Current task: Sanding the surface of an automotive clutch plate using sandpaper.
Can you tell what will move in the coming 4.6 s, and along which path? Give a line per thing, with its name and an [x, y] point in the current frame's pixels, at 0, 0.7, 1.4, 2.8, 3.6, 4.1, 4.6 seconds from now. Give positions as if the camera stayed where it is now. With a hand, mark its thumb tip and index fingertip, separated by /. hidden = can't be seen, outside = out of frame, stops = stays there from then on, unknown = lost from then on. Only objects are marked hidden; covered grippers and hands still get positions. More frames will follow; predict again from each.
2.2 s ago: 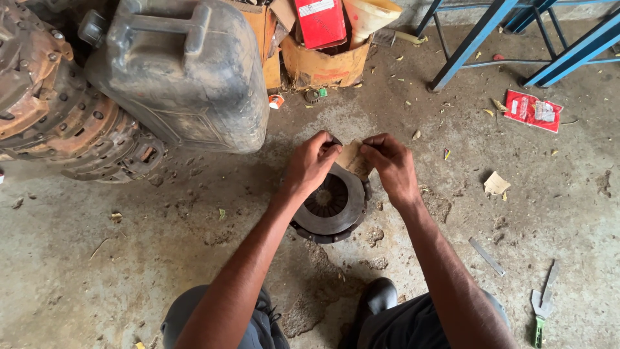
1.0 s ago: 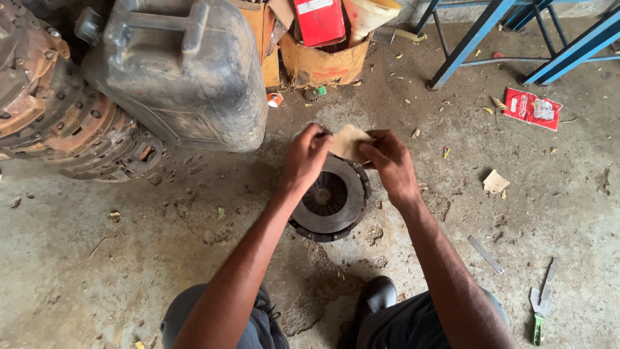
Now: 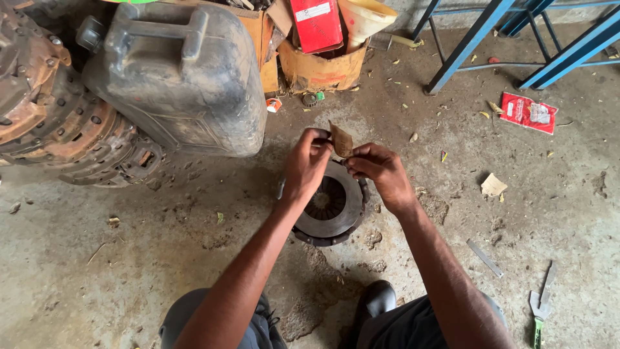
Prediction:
small piece of red sandpaper with tan backing: [341, 141] [340, 146] [347, 148] [355, 149] [342, 171] [338, 180] [321, 177]
left hand: [332, 145]/[327, 137] [352, 156]/[334, 124] [344, 146]/[350, 138] [339, 151]/[341, 145] [314, 203]/[315, 190] [315, 199]/[314, 171] [311, 203]/[311, 170]
right hand: [354, 160]/[351, 157] [349, 166]/[347, 157] [367, 146]/[363, 141] [370, 147]/[371, 143] [358, 188]/[351, 184] [342, 198]/[330, 182] [312, 212]/[313, 182]

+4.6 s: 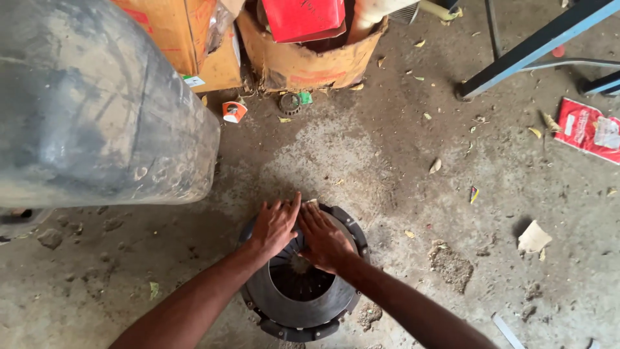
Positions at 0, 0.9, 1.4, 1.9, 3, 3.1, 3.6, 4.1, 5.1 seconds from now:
small piece of red sandpaper with tan backing: [311, 205] [339, 224] [336, 240] [332, 223] [345, 239] [339, 229] [343, 235] [348, 226] [315, 215]
left hand: [296, 234]/[297, 191] [296, 231]/[301, 188] [297, 227]/[301, 183] [298, 226]/[291, 177] [311, 224]/[312, 187] [311, 223]/[311, 186] [310, 222]/[310, 186] [292, 196]/[286, 184] [287, 191]/[284, 186]
right hand: [297, 256]/[299, 212] [309, 267]/[324, 224] [314, 265]/[336, 225] [317, 246]/[334, 211] [332, 253]/[350, 222] [323, 247]/[343, 215] [326, 253]/[344, 219] [332, 244]/[342, 213] [317, 220]/[311, 197]

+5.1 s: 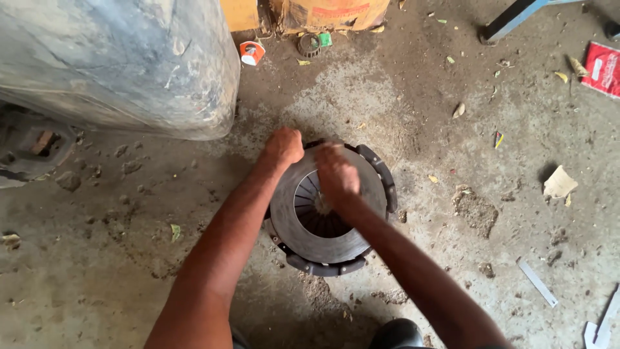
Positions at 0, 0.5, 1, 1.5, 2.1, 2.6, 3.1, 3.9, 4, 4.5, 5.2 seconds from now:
small piece of red sandpaper with tan backing: [326, 165] [310, 160] [306, 159] [323, 152] [361, 90] [371, 88] [367, 113] [371, 103] [369, 101] [368, 99] [364, 97]
left hand: [296, 146]/[293, 142] [295, 149]/[291, 145] [294, 147]/[290, 143] [295, 144]/[292, 142] [302, 115]/[302, 112] [335, 52]/[328, 42] [319, 100]/[316, 92] [331, 96]/[329, 72] [331, 96]/[329, 71] [330, 94]/[332, 68] [334, 85]/[332, 67]
right hand: [328, 170]/[322, 147] [316, 184]/[309, 164] [314, 179]/[299, 162] [326, 173]/[318, 147] [377, 85]/[368, 77] [381, 78]/[376, 68] [377, 104]/[367, 92] [383, 91]/[378, 81] [380, 87]/[374, 78] [376, 80]/[365, 71] [371, 77]/[364, 71]

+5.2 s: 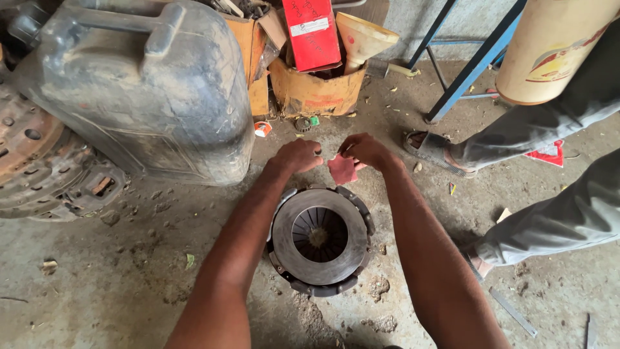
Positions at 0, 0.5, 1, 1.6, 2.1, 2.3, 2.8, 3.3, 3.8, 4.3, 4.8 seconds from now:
small piece of red sandpaper with tan backing: [342, 170] [339, 167] [338, 165] [337, 158] [340, 141] [338, 142] [335, 146] [335, 145] stops
left hand: [320, 163]/[317, 152] [318, 156]/[322, 157] [327, 154]/[323, 155] [331, 137]/[329, 139] [328, 123]/[326, 122] [328, 123]/[325, 121] [330, 122]/[327, 120] [331, 123]/[329, 121] [323, 117]/[326, 116] [330, 116]/[331, 115] [332, 117]/[339, 122]
right hand: [345, 156]/[340, 153] [344, 154]/[339, 151] [347, 151]/[340, 148] [350, 151]/[347, 150] [355, 135]/[353, 131] [348, 136]/[346, 131] [346, 141]/[341, 134] [346, 138]/[339, 133] [342, 135]/[338, 129] [341, 136]/[336, 132] [336, 136]/[332, 134]

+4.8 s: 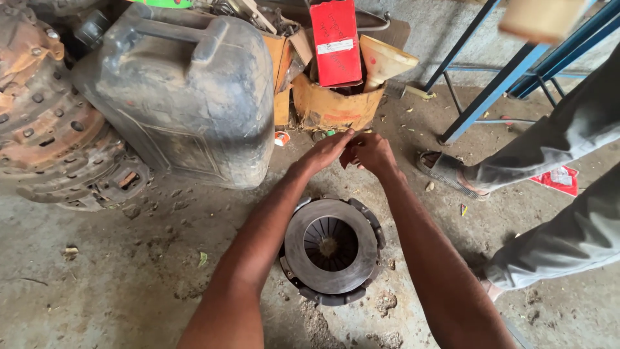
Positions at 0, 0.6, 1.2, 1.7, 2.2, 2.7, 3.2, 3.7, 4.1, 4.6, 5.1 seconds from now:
small piece of red sandpaper with tan backing: [348, 155] [353, 153] [352, 156] [352, 160] [350, 163] [336, 169] [351, 167] [335, 172] [341, 171] [346, 173] [340, 166]
left hand: [351, 129]/[357, 135] [352, 126]/[356, 137] [349, 127]/[351, 127] [345, 126]/[345, 128] [344, 126]/[343, 127] [345, 128]/[347, 131] [331, 134]/[330, 133] [326, 147]/[326, 140] [334, 138]/[334, 143] [344, 139]/[343, 140] [341, 135]/[345, 140]
right hand: [354, 148]/[350, 146] [364, 147]/[358, 143] [363, 149]/[357, 142] [360, 152]/[355, 147] [357, 154]/[351, 149] [338, 158]/[334, 160] [355, 162]/[358, 157] [341, 163]/[336, 161] [343, 164]/[340, 164] [347, 164]/[345, 167] [351, 159]/[346, 156]

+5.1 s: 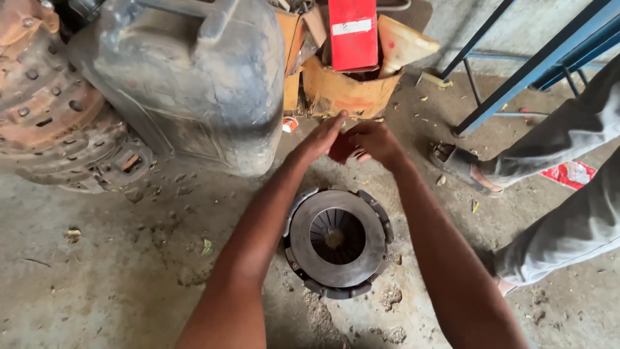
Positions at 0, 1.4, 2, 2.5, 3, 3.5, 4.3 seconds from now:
small piece of red sandpaper with tan backing: [342, 148] [348, 162] [358, 159] [349, 161] [346, 155] [347, 153] [344, 158]
left hand: [344, 116]/[348, 122] [330, 160]/[333, 144] [349, 159]/[352, 144] [350, 144]/[347, 150] [346, 140]/[349, 144] [348, 141]/[347, 139] [347, 147]/[346, 141]
right hand: [353, 141]/[348, 139] [357, 153]/[353, 151] [368, 147]/[364, 144] [359, 148]/[355, 147] [357, 145]/[353, 141] [355, 144]/[352, 142] [351, 145]/[349, 143]

